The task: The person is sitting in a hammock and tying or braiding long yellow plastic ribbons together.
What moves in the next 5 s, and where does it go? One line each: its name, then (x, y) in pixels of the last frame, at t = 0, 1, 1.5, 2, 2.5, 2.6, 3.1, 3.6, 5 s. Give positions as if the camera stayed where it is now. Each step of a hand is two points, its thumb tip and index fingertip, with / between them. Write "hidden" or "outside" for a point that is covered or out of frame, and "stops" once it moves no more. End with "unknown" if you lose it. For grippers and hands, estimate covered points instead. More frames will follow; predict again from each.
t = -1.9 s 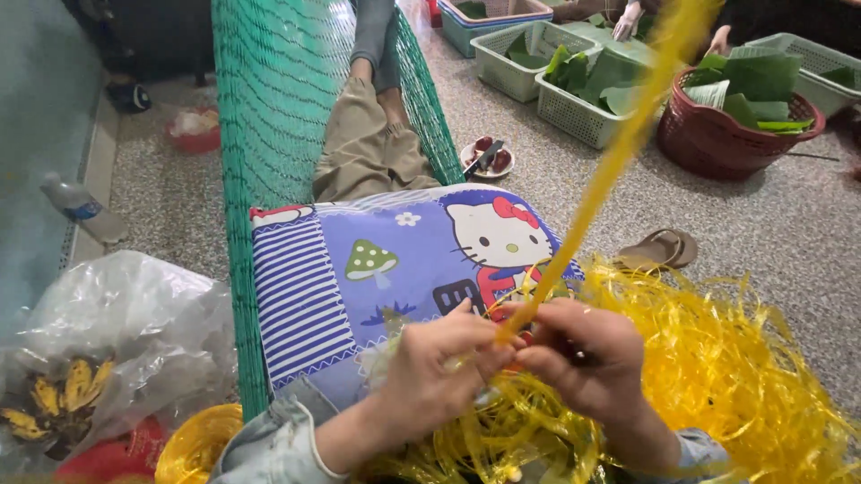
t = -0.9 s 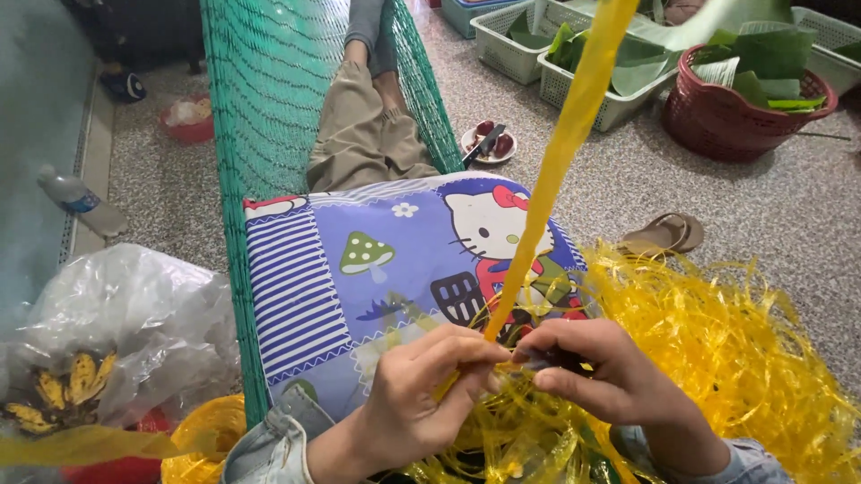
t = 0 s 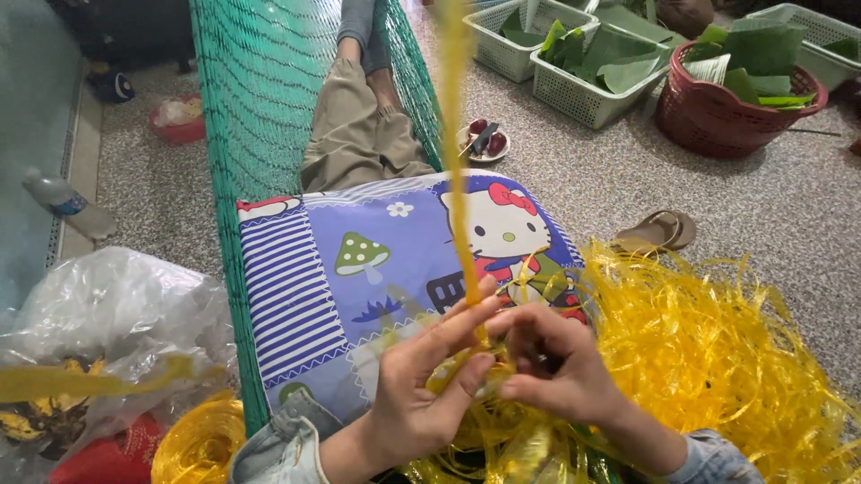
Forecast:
long yellow plastic ribbon: (459, 222) (534, 208) (586, 231) (562, 211) (566, 211) (528, 217) (583, 215) (612, 156) (586, 159)
left hand: (488, 359)/(493, 300) (490, 368)/(492, 345) (496, 376)/(484, 377) (482, 367)/(489, 356) (484, 364)/(473, 365) (483, 360)/(471, 363) (487, 366)/(482, 363) (530, 287)/(516, 293) (535, 289)/(523, 294)
right hand: (500, 386)/(491, 334) (490, 364)/(498, 365) (512, 380)/(516, 375) (499, 369)/(505, 348) (517, 367)/(523, 361) (502, 372)/(506, 361) (513, 358)/(514, 357) (542, 295)/(535, 287) (568, 290)/(559, 264)

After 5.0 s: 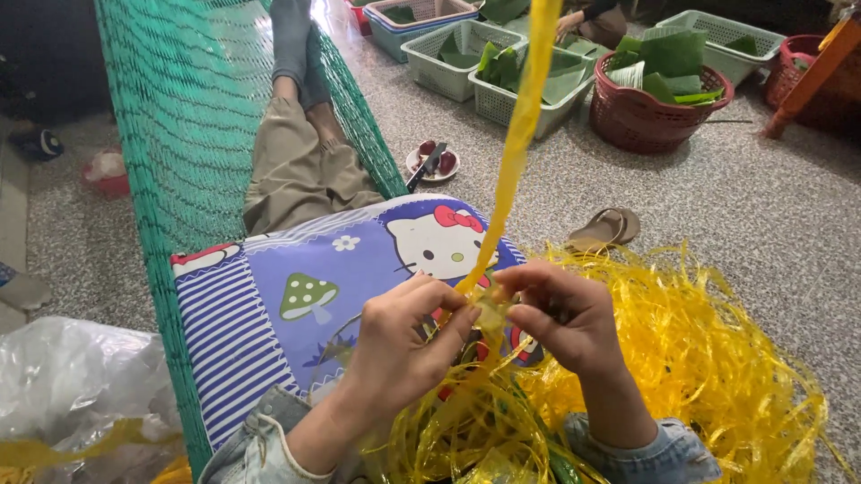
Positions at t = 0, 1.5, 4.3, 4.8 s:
long yellow plastic ribbon: (509, 181) (487, 156) hidden hidden
left hand: (478, 313)/(468, 319) (490, 275)/(490, 257) unknown
right hand: (510, 309)/(500, 284) (473, 291)/(510, 215) (725, 175)/(707, 165) (470, 461)/(417, 445)

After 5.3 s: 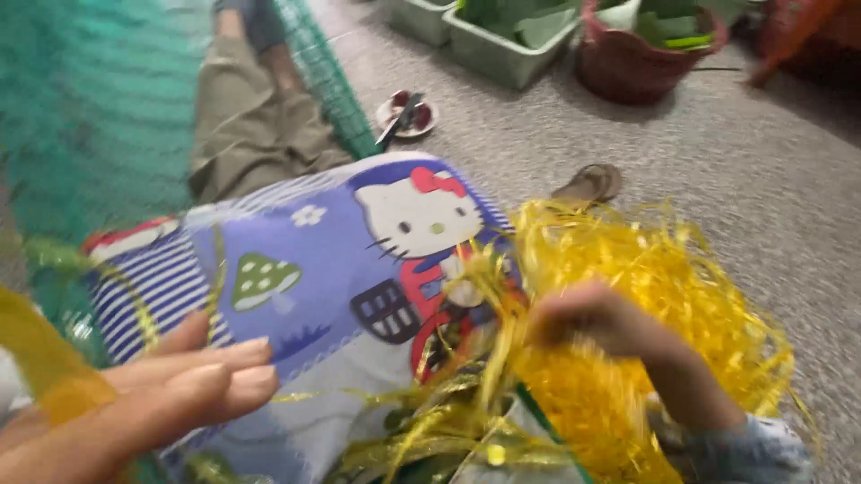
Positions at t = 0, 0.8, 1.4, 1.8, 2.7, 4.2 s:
long yellow plastic ribbon: (61, 376) (216, 202) (240, 215) (238, 231) (229, 246) (361, 240)
left hand: (195, 482)/(258, 400) (328, 340)/(335, 332) (346, 352)/(354, 348) (347, 356)/(350, 355) (392, 381)/(387, 360) (379, 387)/(378, 381)
right hand: (600, 322)/(536, 339) (686, 358)/(589, 421) unknown

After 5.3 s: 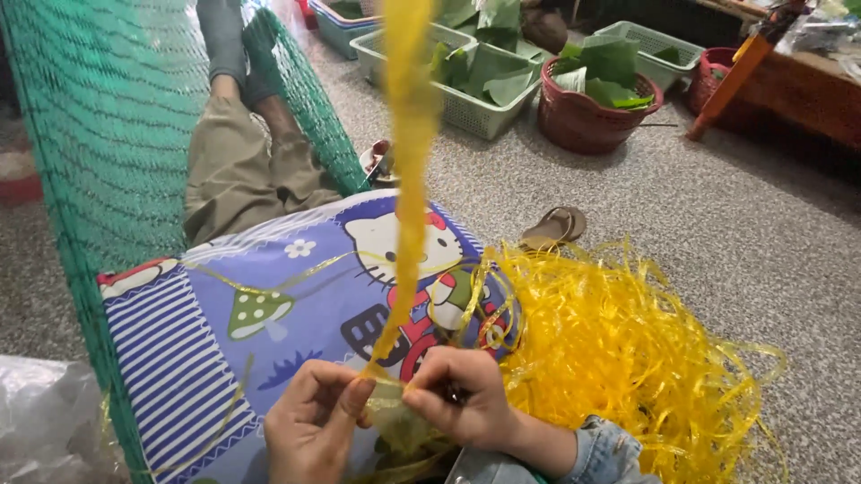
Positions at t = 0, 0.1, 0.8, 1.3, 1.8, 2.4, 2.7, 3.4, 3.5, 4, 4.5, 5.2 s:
long yellow plastic ribbon: (410, 235) (382, 227) (521, 242) (427, 232) (421, 222) (269, 253) (469, 244) (420, 246) (414, 247) (465, 246) (366, 257) (507, 261)
left hand: (366, 377)/(361, 388) (368, 375)/(357, 374) (389, 398)/(395, 405) (402, 409)/(386, 389) (389, 390)/(385, 385) (337, 381)/(307, 388) (381, 399)/(378, 399) (386, 392)/(386, 393) (381, 390)/(383, 382) (387, 400)/(378, 411) (395, 401)/(391, 379) (393, 396)/(396, 389)
right hand: (408, 394)/(418, 394) (401, 402)/(413, 398) (408, 394)/(416, 386) (409, 381)/(423, 378) (399, 395)/(401, 391) (396, 413)/(403, 414) (414, 385)/(412, 383) (408, 380)/(403, 376) (406, 381)/(399, 376) (400, 400)/(406, 383) (439, 391)/(443, 398) (408, 393)/(427, 396)

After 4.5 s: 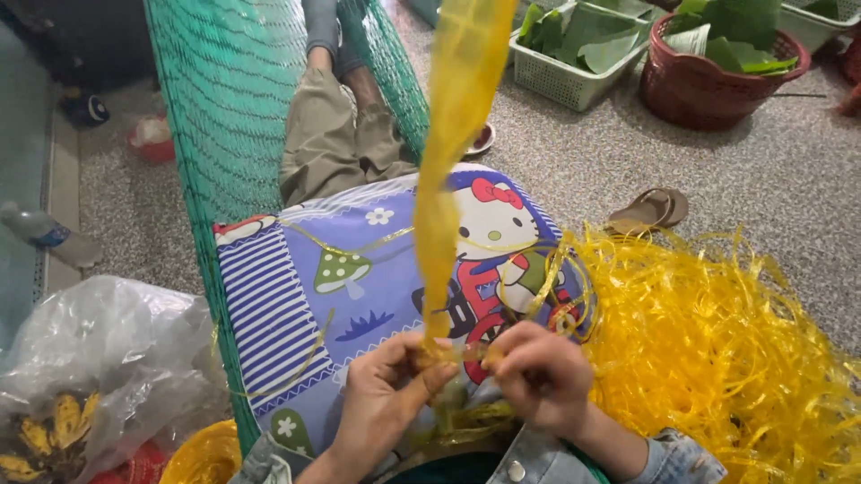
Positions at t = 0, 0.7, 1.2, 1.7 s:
long yellow plastic ribbon: (436, 229) (584, 243) (551, 226) (643, 289)
right hand: (498, 366)/(502, 374) (467, 364)/(486, 370) (497, 349)/(497, 341) (477, 373)/(480, 369)

